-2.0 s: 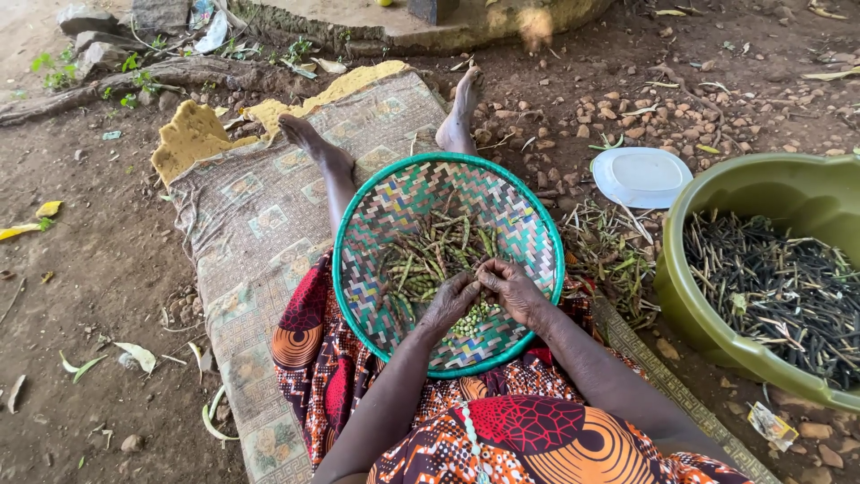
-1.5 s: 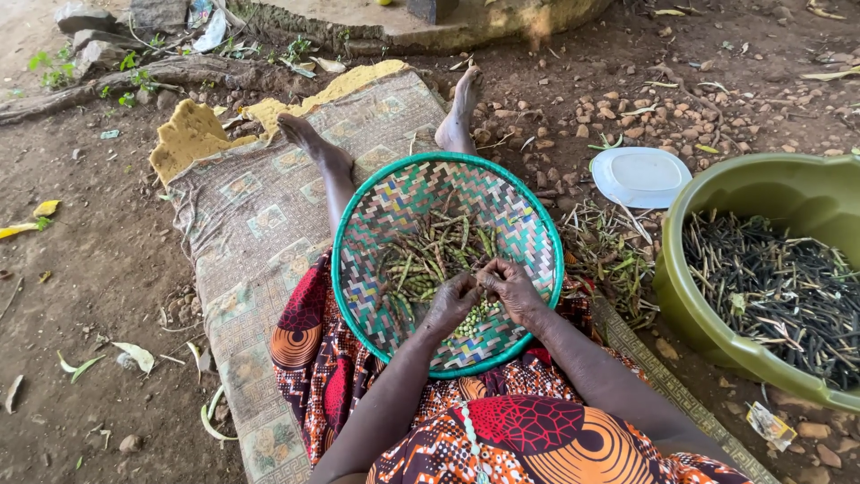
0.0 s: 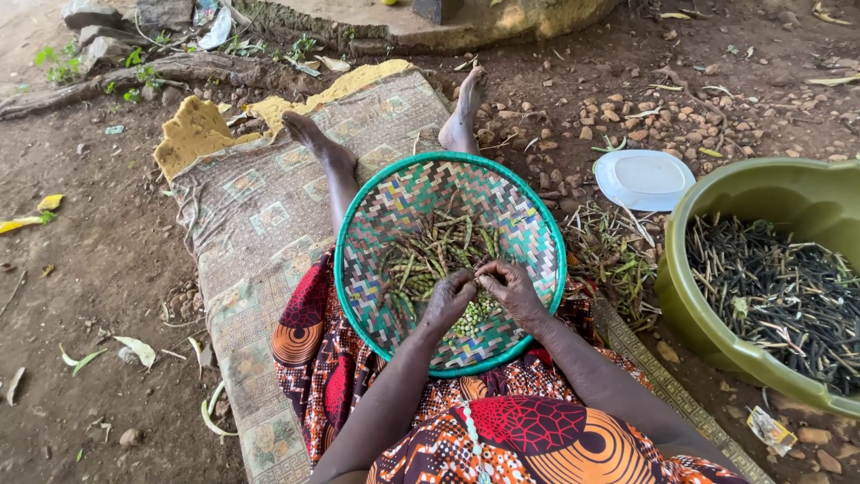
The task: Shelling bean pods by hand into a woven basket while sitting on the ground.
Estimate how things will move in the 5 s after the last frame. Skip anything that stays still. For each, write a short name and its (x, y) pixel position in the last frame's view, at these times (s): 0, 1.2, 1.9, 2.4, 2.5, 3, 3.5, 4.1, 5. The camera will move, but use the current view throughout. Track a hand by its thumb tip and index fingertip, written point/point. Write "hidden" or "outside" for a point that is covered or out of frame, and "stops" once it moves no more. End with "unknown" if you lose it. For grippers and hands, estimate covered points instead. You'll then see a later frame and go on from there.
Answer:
green bean pod: hidden hidden (469, 267) (484, 273) (482, 272) (476, 277) (471, 270) (491, 255) (475, 265)
left hand: (474, 285)/(478, 291) (463, 286)/(459, 289) (454, 277)/(459, 277) (477, 289)/(481, 291) (477, 290)/(479, 292) (477, 288)/(476, 290) (453, 274)/(452, 281) (449, 271)/(452, 275) (484, 281)/(470, 268)
right hand: (480, 272)/(475, 270) (512, 251)/(504, 260) (484, 268)/(475, 272) (476, 263)/(479, 277) (477, 266)/(483, 279) (476, 273)/(476, 282) (489, 278)/(480, 264) (504, 268)/(496, 254) (487, 268)/(482, 267)

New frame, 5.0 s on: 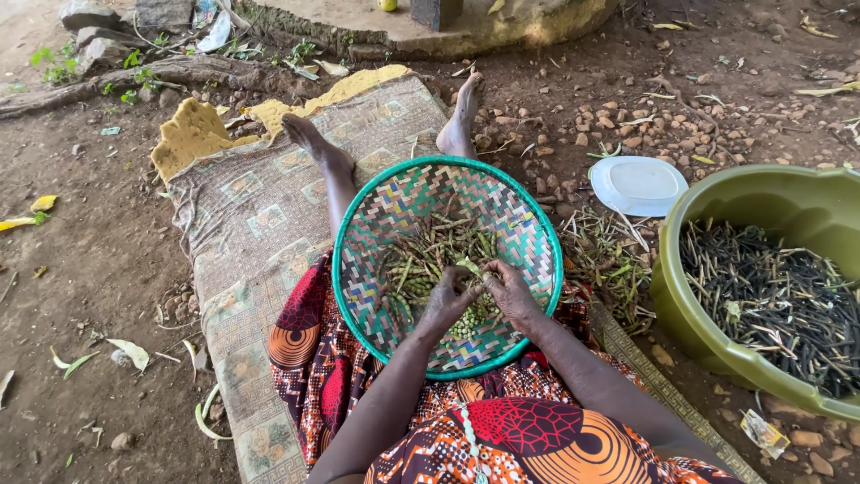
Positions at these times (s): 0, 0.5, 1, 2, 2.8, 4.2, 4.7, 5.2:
green bean pod: (473, 269) (472, 276) (472, 274) (470, 276) (470, 282) (479, 301) (520, 292) hidden
left hand: (483, 285)/(468, 272) (467, 282)/(466, 276) (469, 285)/(474, 279) (454, 282)/(465, 277) (465, 295)/(473, 289) (488, 298)/(478, 302) (435, 262)/(447, 276) (424, 265)/(438, 272)
right hand: (485, 272)/(481, 271) (484, 281)/(477, 277) (483, 274)/(478, 270) (480, 278)/(479, 276) (477, 282)/(472, 285) (469, 310)/(472, 311) (528, 284)/(525, 283) (575, 272)/(588, 274)

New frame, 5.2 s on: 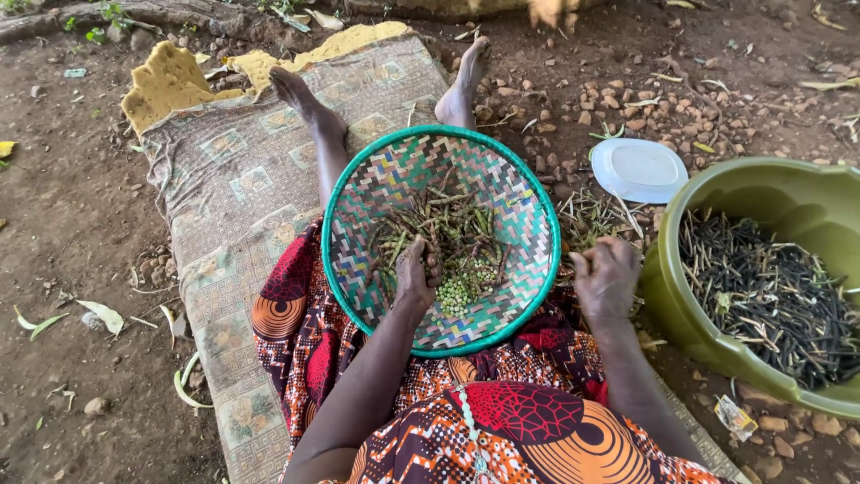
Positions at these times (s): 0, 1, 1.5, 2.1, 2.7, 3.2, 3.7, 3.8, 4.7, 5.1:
green bean pod: hidden (466, 260) (469, 263) (470, 264) (471, 263) (473, 266) (463, 260) (464, 260) (470, 265) (539, 252)
left hand: (419, 241)/(434, 250) (456, 257)/(458, 261) (469, 271)/(471, 272) (473, 272)/(474, 272) (468, 268)/(470, 270) (466, 270)/(468, 272) (445, 256)/(445, 261) (444, 254)/(443, 261) (460, 261)/(459, 272) (468, 264)/(464, 278)
right hand: (573, 257)/(587, 259) (476, 257)/(481, 255) (472, 261)/(475, 265) (474, 263)/(480, 263) (473, 264)/(476, 263) (473, 268)/(479, 258) (474, 275)/(479, 259) (476, 273)/(480, 257) (479, 263)/(473, 256) (540, 245)/(542, 238)

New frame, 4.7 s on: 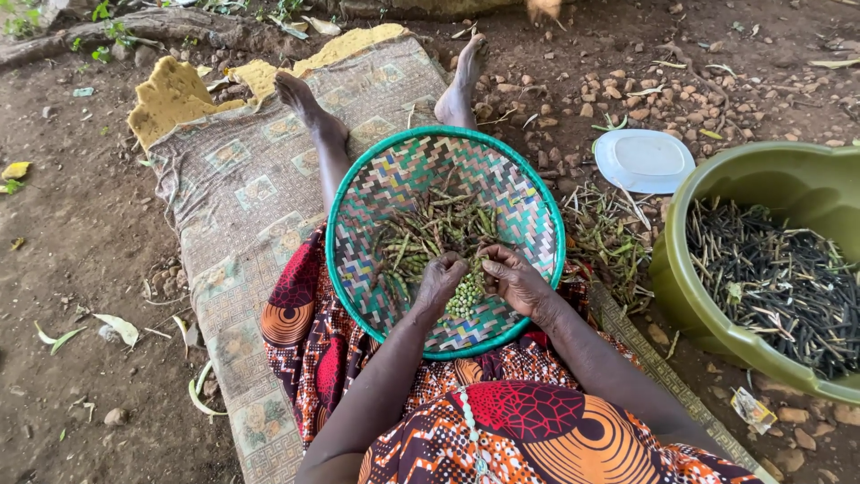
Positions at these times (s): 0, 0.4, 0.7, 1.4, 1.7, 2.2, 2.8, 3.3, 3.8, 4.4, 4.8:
green bean pod: (476, 265) (544, 249) (607, 242) hidden hidden hidden hidden hidden hidden hidden hidden
left hand: (465, 261)/(465, 271) (474, 264)/(470, 278) (482, 287)/(473, 295) (464, 261)/(466, 255) (469, 255)/(480, 256) (472, 260)/(477, 261) (461, 264)/(466, 267) (453, 254)/(460, 262) (467, 255)/(467, 273) (457, 268)/(464, 266) (455, 272)/(462, 269)
right hand: (484, 262)/(478, 255) (544, 242)/(547, 235) (613, 247)/(615, 224) (467, 236)/(471, 238) (471, 238)/(475, 242) (474, 232)/(472, 245) (461, 250)/(462, 249) stops

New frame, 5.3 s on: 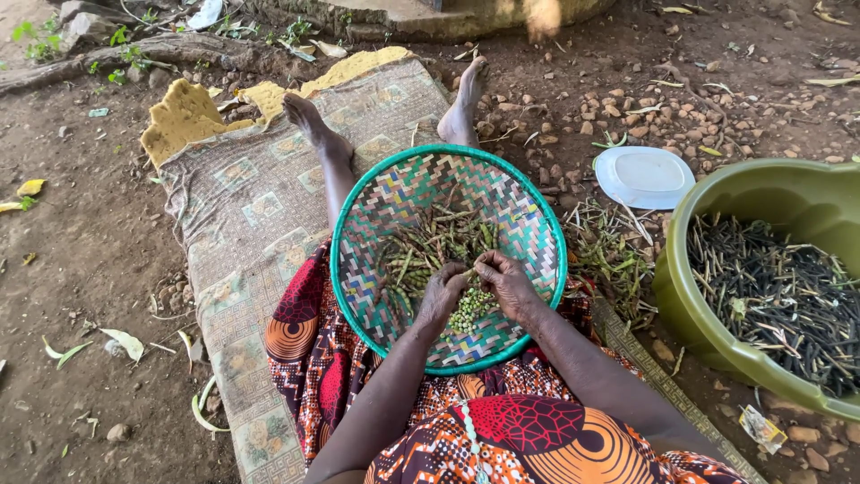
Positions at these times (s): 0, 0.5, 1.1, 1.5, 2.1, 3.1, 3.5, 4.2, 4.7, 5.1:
green-brown bean pod: (470, 272) (470, 275) (470, 274) (468, 274) (548, 245) hidden hidden hidden hidden hidden
left hand: (462, 282)/(471, 275) (466, 278)/(468, 279) (469, 280)/(472, 279) (466, 275)/(466, 277) (447, 261)/(456, 267) (463, 274)/(466, 280) (475, 283)/(477, 287) (474, 287)/(472, 296) (466, 279)/(471, 283) (472, 272)/(474, 285)
right hand: (476, 263)/(475, 265) (472, 267)/(472, 270) (472, 278)/(472, 273) (464, 278)/(468, 269) (545, 250)/(547, 242) (483, 267)/(492, 253) (468, 275)/(472, 270) (471, 276)/(475, 275) (480, 267)/(476, 268) (482, 262)/(476, 264)

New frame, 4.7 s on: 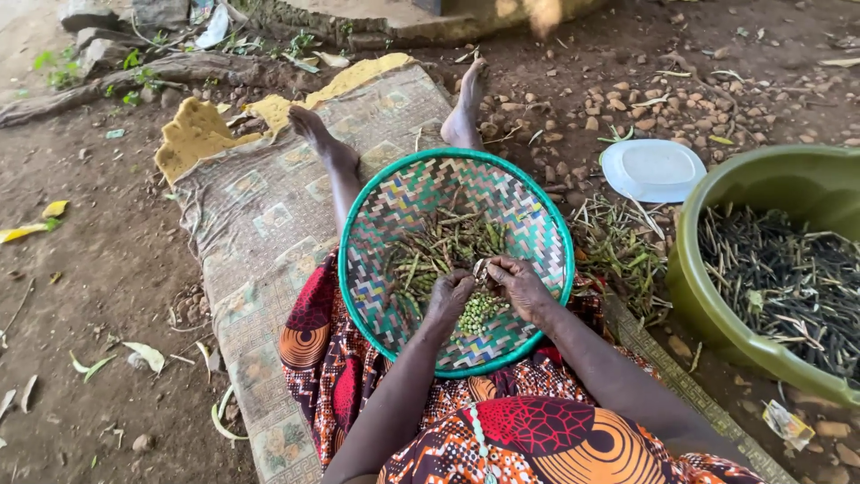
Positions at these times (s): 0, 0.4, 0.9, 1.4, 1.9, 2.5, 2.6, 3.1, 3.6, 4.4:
dark bean pod: hidden hidden hidden hidden hidden hidden (495, 258) (483, 272) (485, 279) (478, 279)
right hand: (487, 267)/(483, 268) (488, 262)/(482, 264) (475, 271)/(474, 273) (474, 275)/(473, 276) (620, 251)/(635, 224) (491, 265)/(502, 260) (496, 266)/(501, 263) (486, 271)/(486, 267) (485, 266)/(484, 272) (478, 279)/(479, 277)

